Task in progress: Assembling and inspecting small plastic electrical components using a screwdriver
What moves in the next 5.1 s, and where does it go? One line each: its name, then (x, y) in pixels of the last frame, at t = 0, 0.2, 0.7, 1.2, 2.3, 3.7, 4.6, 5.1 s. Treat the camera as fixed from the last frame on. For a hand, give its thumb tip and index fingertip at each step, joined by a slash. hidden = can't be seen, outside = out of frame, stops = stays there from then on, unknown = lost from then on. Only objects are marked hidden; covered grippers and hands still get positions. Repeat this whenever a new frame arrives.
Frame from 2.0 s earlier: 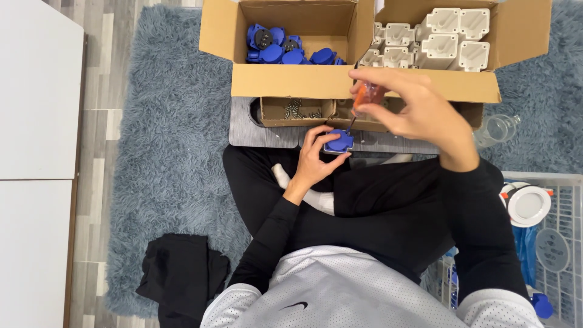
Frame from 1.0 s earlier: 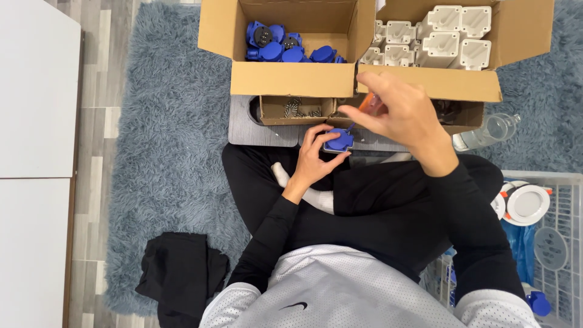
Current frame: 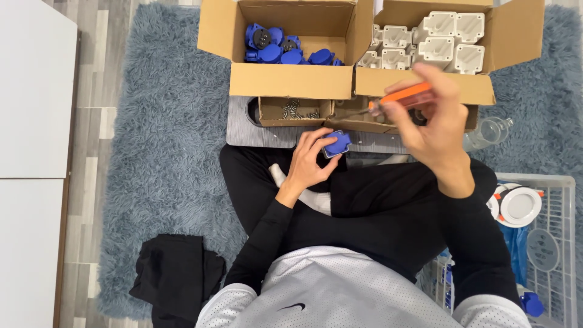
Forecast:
orange-handled screwdriver: (383, 105) (368, 102) (340, 109) (357, 107) (401, 107) (395, 114) (413, 111) (390, 105)
small metal screw: hidden hidden hidden hidden (306, 106) (304, 114) (329, 137) (343, 131)
left hand: (340, 155)/(336, 139) (343, 156)/(334, 139) (345, 156)/(331, 136) (339, 156)/(321, 129) (301, 110)/(299, 107) (300, 116)/(296, 113) (329, 144)/(323, 125) (342, 161)/(334, 134)
right hand: (382, 101)/(413, 66) (368, 102)/(396, 79) (337, 114)/(350, 98) (361, 110)/(380, 94) (434, 108)/(462, 98) (428, 118)/(455, 106) (437, 108)/(485, 75) (404, 100)/(427, 69)

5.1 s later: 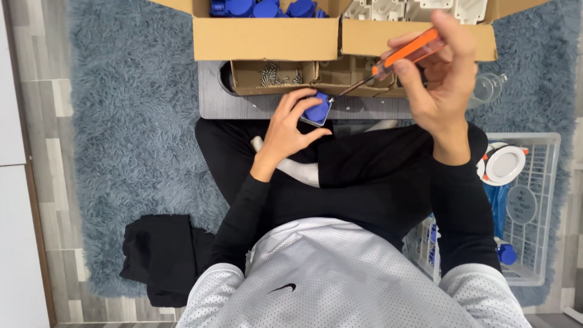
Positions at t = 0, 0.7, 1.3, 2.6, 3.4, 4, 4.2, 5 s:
orange-handled screwdriver: (386, 66) (357, 70) (356, 78) (355, 68) (352, 67) (348, 64) (349, 69) (350, 72)
right hand: (402, 59)/(434, 18) (350, 70)/(365, 32) (364, 82)/(350, 39) (331, 63)/(349, 27) (329, 65)/(341, 31) (337, 73)/(337, 32) (327, 68)/(343, 32) (325, 66)/(343, 37)

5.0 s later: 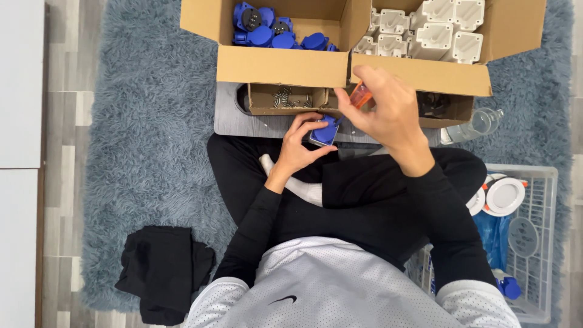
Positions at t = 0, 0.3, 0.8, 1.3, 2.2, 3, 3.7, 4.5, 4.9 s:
orange-handled screwdriver: (357, 98) (357, 95) (357, 96) (356, 101) (338, 100) (371, 97) (379, 97) (380, 107) (362, 134)
small metal screw: hidden hidden hidden hidden hidden hidden (296, 99) (299, 114) (300, 122)
left hand: (336, 148)/(327, 124) (336, 149)/(328, 125) (336, 149)/(328, 125) (336, 149)/(327, 125) (336, 147)/(330, 125) (300, 107)/(294, 92) (287, 98)/(293, 91) (297, 115)/(302, 109) (323, 154)/(323, 135)
right hand: (335, 92)/(353, 69) (354, 104)/(350, 64) (339, 93)/(358, 64) (348, 106)/(351, 76) (346, 101)/(360, 84) (392, 96)/(417, 81) (405, 94)/(432, 79) (408, 103)/(434, 87) (372, 131)/(396, 104)

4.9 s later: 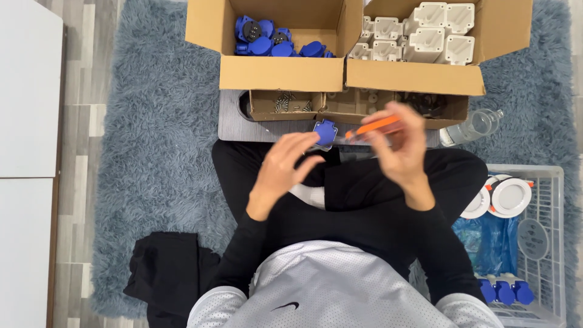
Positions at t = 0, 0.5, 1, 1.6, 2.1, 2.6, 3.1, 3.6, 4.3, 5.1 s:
orange-handled screwdriver: (357, 133) (326, 153) (272, 134) (294, 125) (306, 123) (306, 123) (312, 119) (308, 123) (314, 128) (316, 128)
small metal screw: (298, 124) (299, 133) (301, 144) hidden hidden hidden hidden hidden hidden hidden
left hand: (321, 155)/(320, 136) (323, 161)/(325, 146) (278, 138)/(246, 118) (302, 130)/(280, 107) (324, 129)/(304, 103) (299, 119)/(312, 102) (309, 121)/(315, 98) (314, 125)/(318, 102) (320, 131)/(321, 105) (314, 130)/(323, 106)
right hand: (367, 130)/(388, 103) (318, 163)/(325, 134) (314, 149)/(324, 130) (317, 148)/(323, 133) stops

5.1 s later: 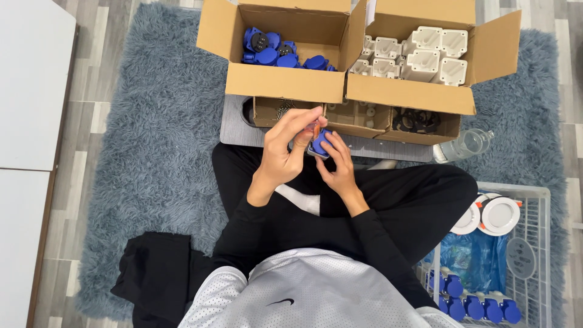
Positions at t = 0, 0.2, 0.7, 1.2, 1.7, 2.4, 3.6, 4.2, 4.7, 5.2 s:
orange-handled screwdriver: (315, 130) (314, 129) (316, 132) (316, 129) (319, 134) (320, 136) (319, 137) (322, 135) (303, 128) (286, 113)
left hand: (314, 132)/(323, 110) (317, 133)/(321, 112) (318, 134)/(323, 113) (315, 133)/(324, 111) (320, 137)/(330, 115) (318, 135)/(332, 116) (326, 141)/(331, 119) (324, 138)/(330, 114) (310, 131)/(313, 114) (288, 115)/(272, 104)

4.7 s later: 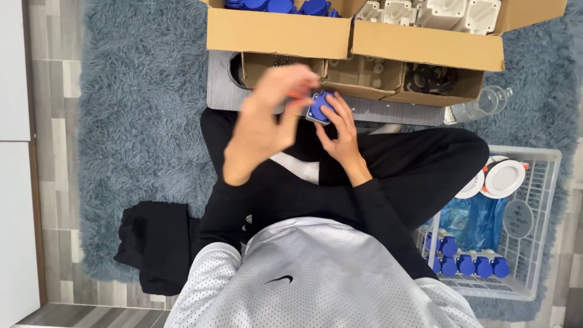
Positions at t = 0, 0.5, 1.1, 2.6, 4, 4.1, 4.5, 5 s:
orange-handled screwdriver: (299, 93) (279, 72) (250, 76) (258, 144) (238, 123) (240, 122) (255, 113) (287, 108)
small metal screw: hidden hidden (301, 59) (332, 149) (305, 130) (305, 129) hidden hidden
left hand: (307, 96)/(312, 75) (281, 74)/(261, 61) (252, 77)/(211, 70) (250, 143)/(193, 126) (238, 122)/(173, 105) (243, 120)/(178, 102) (263, 116)/(202, 91) (299, 111)/(259, 77)
right hand: (315, 121)/(322, 106) (316, 120)/(323, 106) (317, 120)/(323, 106) (336, 147)/(334, 140) (313, 122)/(311, 102) (310, 120)/(314, 97) (309, 117)/(319, 95) (309, 119)/(320, 97)

